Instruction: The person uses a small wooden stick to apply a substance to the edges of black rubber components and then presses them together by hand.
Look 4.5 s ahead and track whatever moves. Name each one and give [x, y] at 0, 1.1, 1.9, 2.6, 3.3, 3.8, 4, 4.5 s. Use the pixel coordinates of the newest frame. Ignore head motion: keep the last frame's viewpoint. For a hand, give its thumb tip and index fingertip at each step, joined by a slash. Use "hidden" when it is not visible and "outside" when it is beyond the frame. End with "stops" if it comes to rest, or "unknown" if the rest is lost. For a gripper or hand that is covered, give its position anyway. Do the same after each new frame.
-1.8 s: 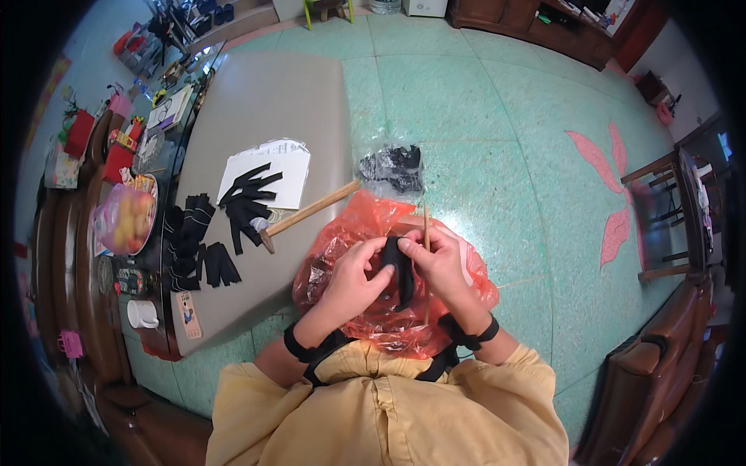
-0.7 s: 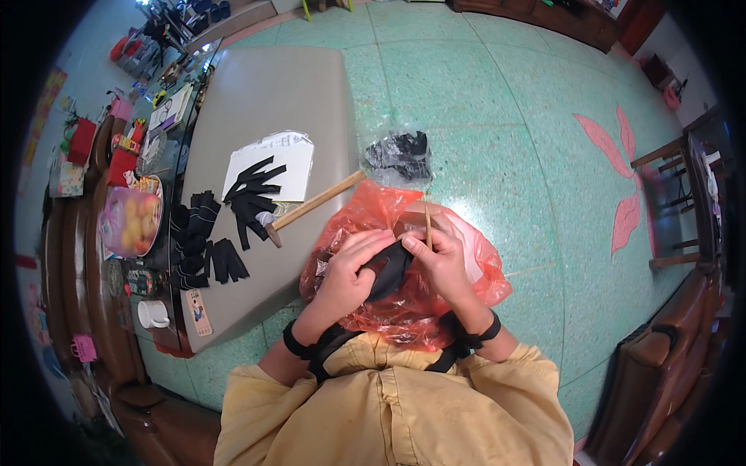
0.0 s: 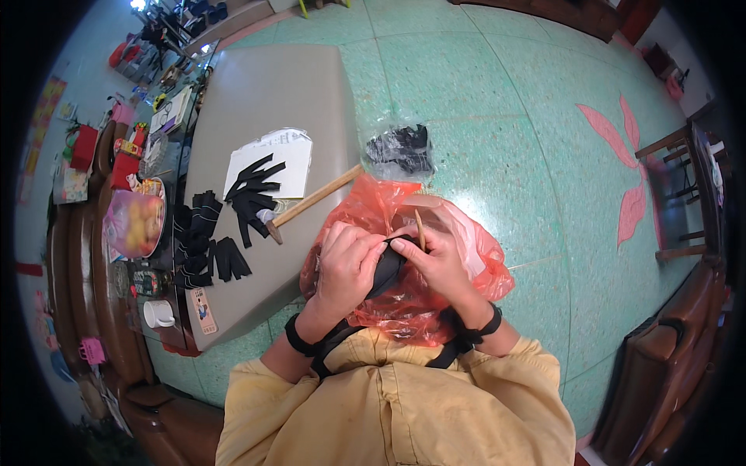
black V-shaped rubber piece: [387, 263] [377, 263] [378, 268] [392, 260] [380, 251] [386, 263] [382, 263] [389, 294]
thin wooden stick: [422, 238] [414, 255] [413, 274] [424, 230] [410, 248] [402, 258] [415, 253] [441, 291]
left hand: [378, 245]/[379, 239] [369, 253]/[366, 235] [367, 247]/[367, 240] [368, 256]/[372, 252] [368, 239]/[371, 237] [375, 248]/[378, 244] [368, 247]/[370, 243] [372, 286]/[377, 283]
right hand: [396, 244]/[393, 240] [407, 265]/[403, 252] [389, 266]/[388, 251] [400, 238]/[399, 237] [399, 248]/[399, 237] [394, 254]/[392, 245] [403, 256]/[403, 246] [416, 297]/[407, 283]

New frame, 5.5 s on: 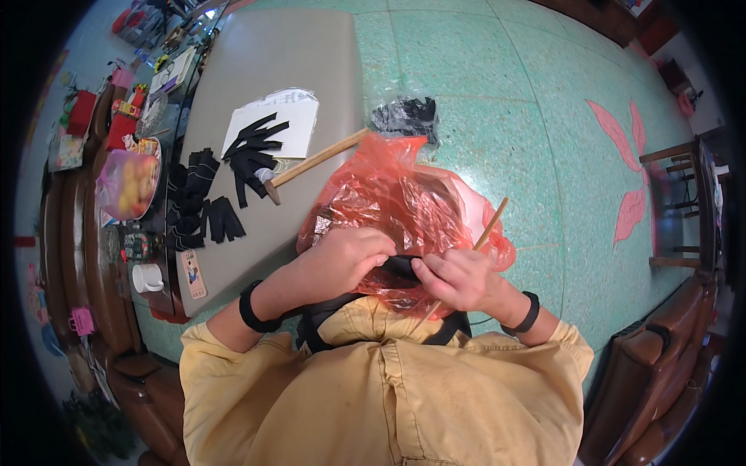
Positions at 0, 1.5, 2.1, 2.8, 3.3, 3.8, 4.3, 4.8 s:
black V-shaped rubber piece: [399, 266] [413, 243] [407, 236] [391, 238] [409, 239] [396, 229] [391, 244] [404, 248]
thin wooden stick: [471, 254] hidden hidden hidden hidden hidden hidden [446, 238]
left hand: [382, 262]/[390, 253] [384, 242]/[388, 235] [385, 232]/[392, 221] [395, 237]/[402, 224] [398, 237]/[405, 227] [412, 228]/[408, 224] [396, 232]/[392, 230] [407, 229]/[404, 224]
right hand: [433, 274]/[424, 262] [439, 248]/[447, 229] [437, 237]/[445, 234] [423, 244]/[426, 243] [425, 242]/[429, 245] [428, 233]/[435, 235] [432, 241]/[434, 239] [420, 244]/[423, 245]

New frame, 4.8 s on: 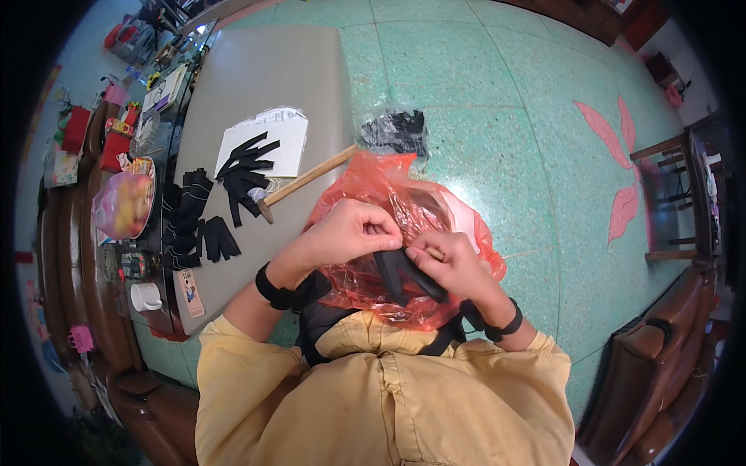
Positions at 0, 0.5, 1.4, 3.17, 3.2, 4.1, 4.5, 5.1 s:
black V-shaped rubber piece: [395, 264] [400, 238] [393, 220] [402, 219] [402, 218] [403, 223] [396, 233] [394, 231]
thin wooden stick: [436, 253] [449, 225] [450, 240] hidden hidden [439, 219] [436, 218] [426, 227]
left hand: [397, 245]/[394, 241] [390, 250]/[391, 253] [381, 222]/[387, 220] [396, 231]/[392, 227] [396, 231]/[392, 228] [399, 228]/[391, 211] [395, 240]/[398, 241] [397, 238]/[403, 236]
right hand: [410, 260]/[413, 260] [418, 228]/[411, 218] [422, 247]/[400, 230] [414, 226]/[419, 227] [414, 226]/[420, 227] [412, 218]/[423, 201] [408, 220]/[409, 216] [406, 246]/[405, 249]

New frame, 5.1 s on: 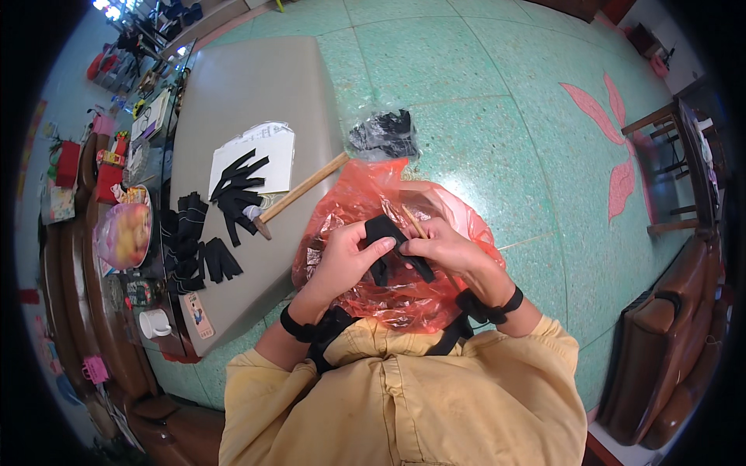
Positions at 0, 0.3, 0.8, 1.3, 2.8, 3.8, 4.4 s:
black V-shaped rubber piece: [388, 236] [387, 234] [376, 231] [376, 232] [376, 249] [369, 242] [357, 238]
left hand: [392, 244]/[397, 240] [391, 241]/[396, 237] [374, 228]/[378, 229] [378, 233]/[382, 234] [363, 233]/[376, 243] [377, 246]/[381, 247] [370, 240]/[370, 246]
right hand: [401, 250]/[401, 253] [401, 244]/[404, 253] [415, 259]/[413, 267] [409, 253]/[405, 260] [393, 253]/[398, 254] [393, 240]/[396, 240] [389, 252]/[398, 255]

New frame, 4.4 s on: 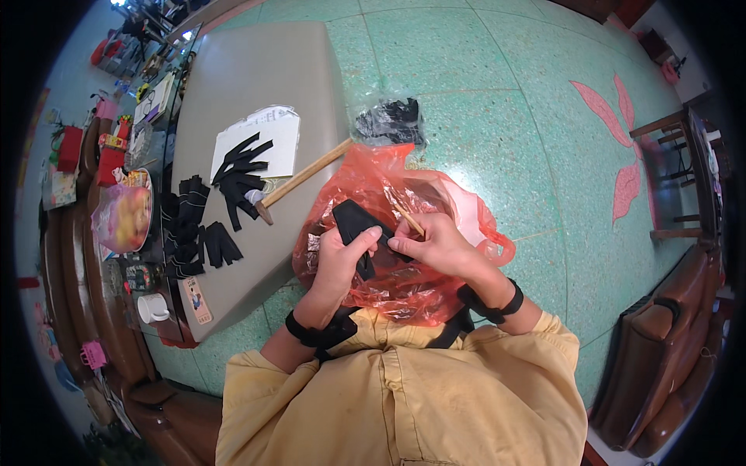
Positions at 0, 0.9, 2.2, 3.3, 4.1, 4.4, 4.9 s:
black V-shaped rubber piece: [361, 225] [350, 218] [355, 207] [399, 245] [402, 230] [408, 227] [411, 223]
thin wooden stick: [416, 226] [423, 224] [415, 233] [416, 228] [422, 223] [430, 222] [435, 240]
left hand: [375, 228]/[374, 234] [372, 227]/[373, 227] [355, 200]/[358, 205] [388, 255]/[396, 260] [387, 228]/[381, 225] [398, 235]/[395, 231] [390, 233]/[387, 232]
right hand: [394, 241]/[403, 244] [392, 242]/[394, 237] [392, 239]/[404, 251] [395, 240]/[394, 243] [398, 226]/[400, 230] [404, 224]/[403, 228] [407, 226]/[406, 233]

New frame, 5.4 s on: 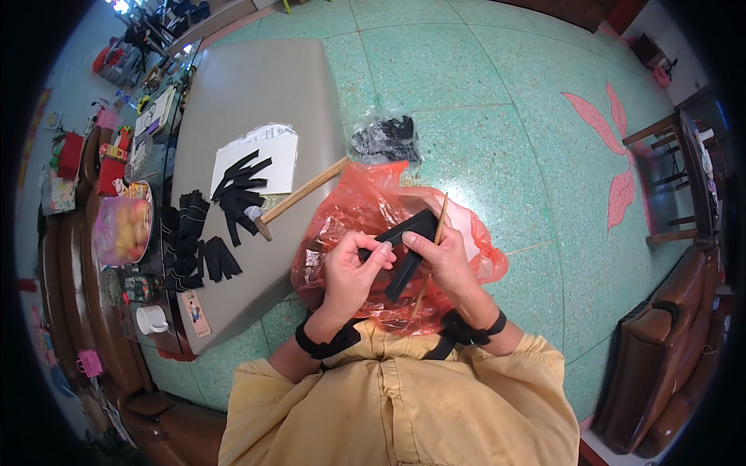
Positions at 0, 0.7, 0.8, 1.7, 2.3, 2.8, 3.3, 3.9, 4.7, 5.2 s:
black V-shaped rubber piece: [411, 233] [417, 225] [420, 222] [410, 218] [379, 233] [378, 236] [379, 241] [375, 245] [368, 237] [376, 247]
thin wooden stick: [434, 248] [436, 243] [441, 239] [436, 245] [429, 244] [432, 247] [436, 238] [423, 254] [434, 256] [407, 231]
left hand: [386, 248]/[381, 246] [387, 241]/[382, 234] [388, 237]/[381, 229] [376, 241]/[376, 227] [377, 235]/[380, 235] [362, 231]/[378, 235] [367, 233]/[380, 235] [378, 238]/[378, 246] [358, 232]/[368, 241] [371, 274]/[377, 271]
right hand: [408, 235]/[407, 239] [404, 232]/[403, 233] [410, 227]/[408, 228] [411, 216]/[407, 221] [397, 259]/[397, 265] [401, 261]/[406, 272] [409, 240]/[410, 234] [397, 263]/[402, 270] [409, 282]/[394, 269] [381, 246]/[386, 250]

